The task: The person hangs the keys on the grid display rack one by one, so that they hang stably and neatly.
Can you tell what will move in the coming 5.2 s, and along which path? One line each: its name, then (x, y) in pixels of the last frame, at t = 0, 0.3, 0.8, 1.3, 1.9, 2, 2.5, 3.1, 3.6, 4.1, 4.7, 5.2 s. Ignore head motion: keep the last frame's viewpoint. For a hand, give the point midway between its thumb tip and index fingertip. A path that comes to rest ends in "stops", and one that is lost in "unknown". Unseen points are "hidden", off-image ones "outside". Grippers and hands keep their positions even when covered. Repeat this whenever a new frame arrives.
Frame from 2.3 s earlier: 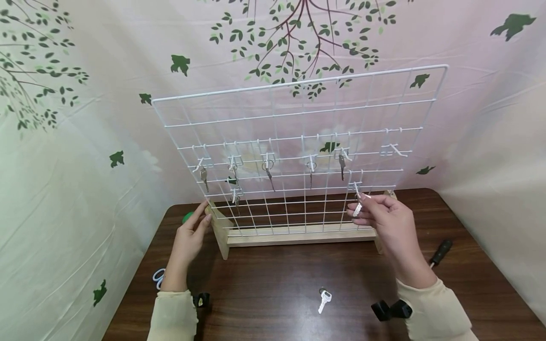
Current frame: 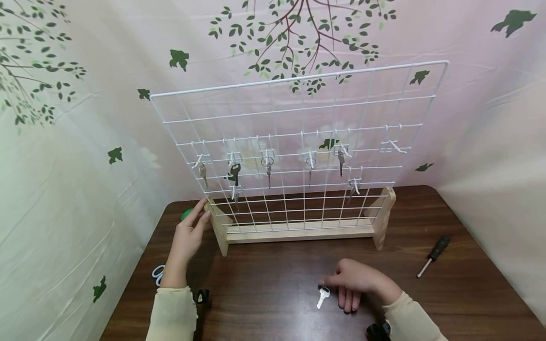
silver key on a ring: (322, 296) (322, 298) (322, 297) (322, 289) (324, 287) (325, 287) (326, 287) (320, 279) (318, 263) (333, 237) (371, 197) (392, 175)
right hand: (335, 295) (333, 301) (331, 299) (330, 290) (329, 288) (329, 288) (328, 286) (322, 274) (322, 258) (341, 228) (384, 190) (411, 170)

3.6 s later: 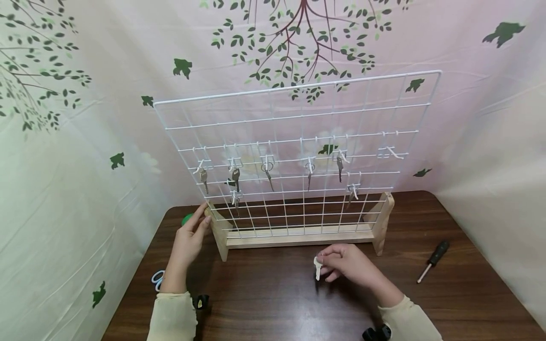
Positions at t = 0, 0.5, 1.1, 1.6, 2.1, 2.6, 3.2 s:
silver key on a ring: (317, 267) (333, 241) (369, 201) (389, 179) (387, 174) (384, 172) (389, 163)
right hand: (322, 262) (341, 232) (382, 195) (408, 175) (406, 169) (403, 166) (400, 175)

